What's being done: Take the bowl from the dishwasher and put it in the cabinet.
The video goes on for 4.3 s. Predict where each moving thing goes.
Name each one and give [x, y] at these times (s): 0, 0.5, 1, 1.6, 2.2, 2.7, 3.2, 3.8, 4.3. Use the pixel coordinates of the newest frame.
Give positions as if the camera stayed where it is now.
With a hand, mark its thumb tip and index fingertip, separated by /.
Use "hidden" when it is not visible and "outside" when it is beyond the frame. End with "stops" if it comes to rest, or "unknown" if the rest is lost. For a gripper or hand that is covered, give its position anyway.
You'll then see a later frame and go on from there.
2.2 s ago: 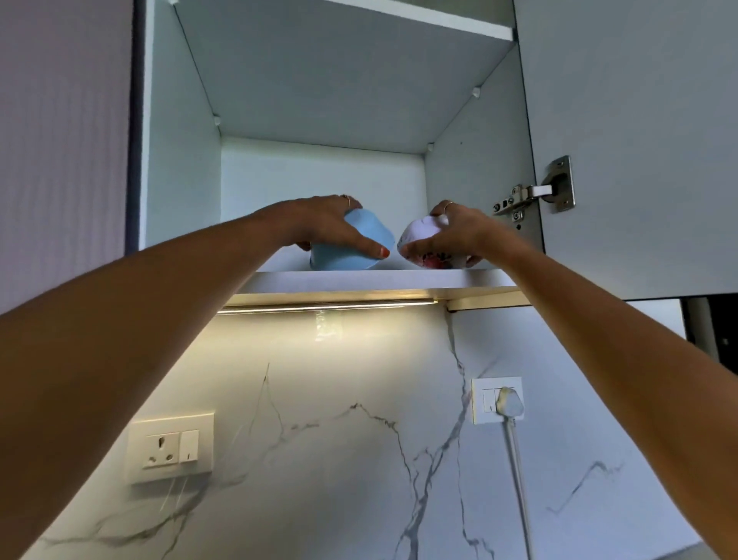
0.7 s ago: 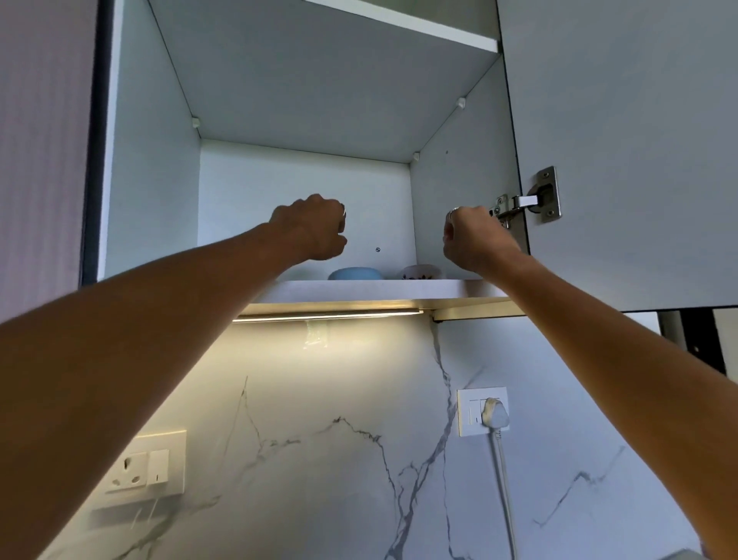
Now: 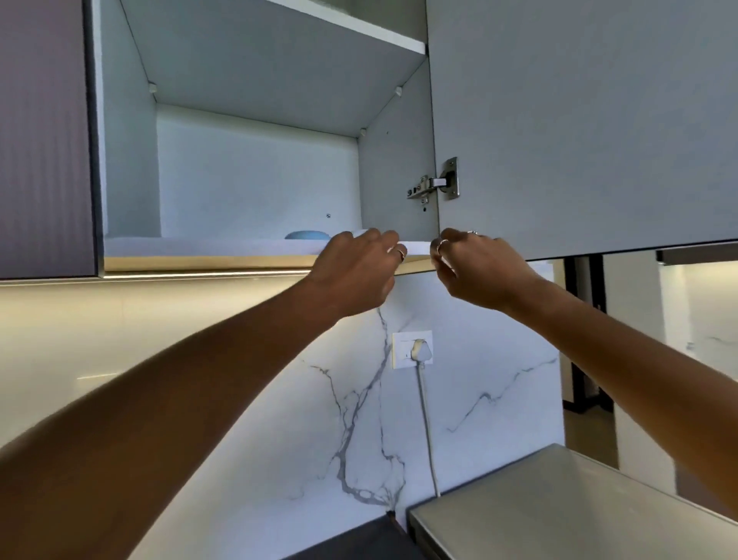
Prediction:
left hand: [376, 280]/[378, 267] outside outside outside outside outside outside outside outside
right hand: [437, 251]/[436, 250] outside outside outside outside outside outside outside outside

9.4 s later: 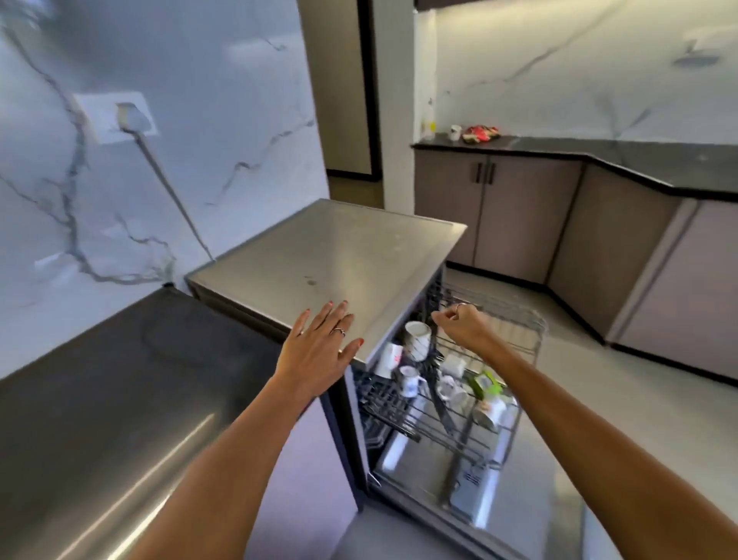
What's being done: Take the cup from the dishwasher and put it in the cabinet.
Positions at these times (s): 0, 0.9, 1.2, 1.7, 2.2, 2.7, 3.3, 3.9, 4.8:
white cup with blue flowers: [408, 381] [408, 381] [408, 381] [408, 381] [408, 378] [411, 371] [411, 322] outside outside
white cup with blue flowers: [450, 389] [450, 389] [450, 389] [450, 389] [451, 387] [470, 376] [454, 299] [52, 157] outside
left hand: [361, 341]/[348, 321] [501, 367]/[481, 365] [480, 394]/[468, 384] [430, 388]/[416, 367] [420, 380]/[396, 369] [425, 373]/[405, 359] [428, 333]/[412, 310] outside outside
right hand: [431, 314]/[442, 334] [513, 370]/[514, 380] [495, 398]/[499, 397] [449, 391]/[452, 374] [448, 386]/[456, 370] [466, 368]/[471, 370] [460, 287]/[447, 286] [44, 118]/[86, 133] outside

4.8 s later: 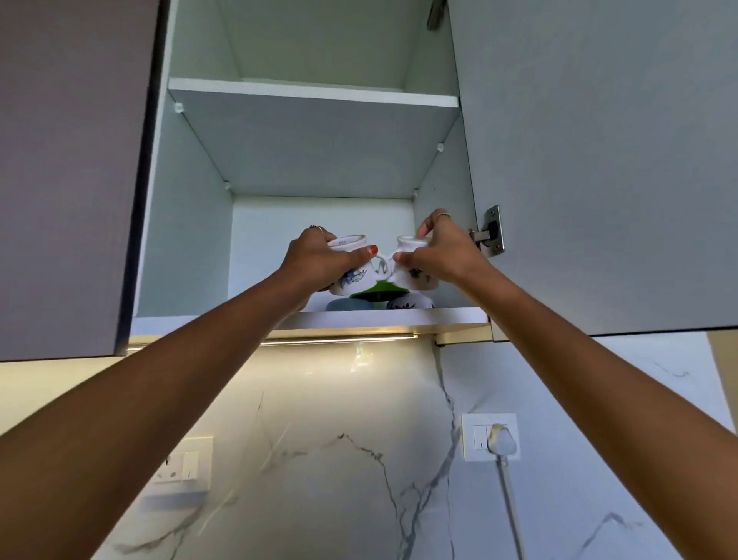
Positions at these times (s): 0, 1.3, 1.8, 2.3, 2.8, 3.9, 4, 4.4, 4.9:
white cup with blue flowers: [352, 264] [240, 294] [350, 291] [362, 294] [366, 294] [358, 295] stops
white cup with blue flowers: [414, 263] [321, 295] [415, 291] [421, 292] stops
left hand: [377, 242]/[344, 247] [262, 278]/[238, 293] [372, 278]/[347, 285] [386, 286]/[359, 293] [383, 279]/[351, 274] [489, 424]/[464, 361] outside/[566, 462] unknown
right hand: [393, 252]/[418, 233] [302, 284]/[324, 288] [394, 282]/[413, 279] [403, 283]/[424, 277] [415, 277]/[431, 279] [596, 431]/[603, 426] [713, 557]/[719, 549] unknown

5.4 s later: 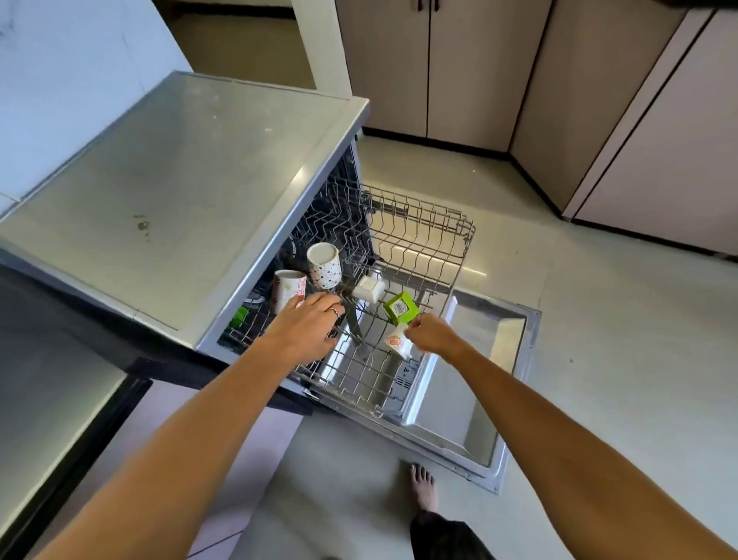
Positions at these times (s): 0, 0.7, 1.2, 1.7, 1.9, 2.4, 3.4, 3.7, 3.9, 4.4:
white cup with orange flowers: [400, 341] [398, 341] [393, 335] [368, 325] [305, 321] outside hidden hidden hidden hidden
left hand: [338, 336]/[345, 300] [325, 352]/[325, 331] [314, 364]/[316, 340] [259, 329]/[267, 300] [213, 337]/[218, 297] outside unknown
right hand: [410, 334]/[413, 344] [393, 330]/[414, 332] [382, 332]/[407, 328] [352, 321]/[382, 312] [288, 317]/[324, 297] outside unknown

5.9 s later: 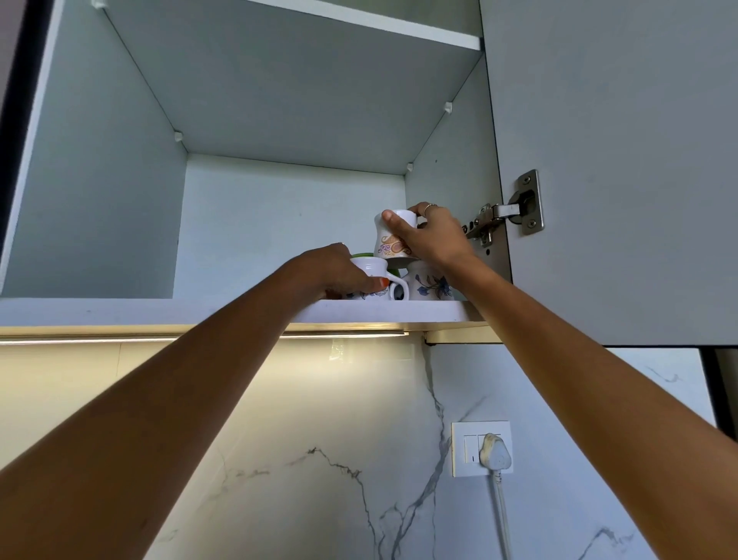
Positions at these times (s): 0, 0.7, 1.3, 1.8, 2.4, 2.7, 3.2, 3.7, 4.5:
white cup with orange flowers: [395, 234] [402, 230] [398, 215] [398, 215] hidden hidden hidden hidden hidden
left hand: [387, 278]/[359, 277] [376, 289]/[338, 249] [557, 377]/[504, 240] unknown
right hand: [384, 208]/[400, 217] [411, 210]/[416, 233] [538, 275]/[548, 310] unknown

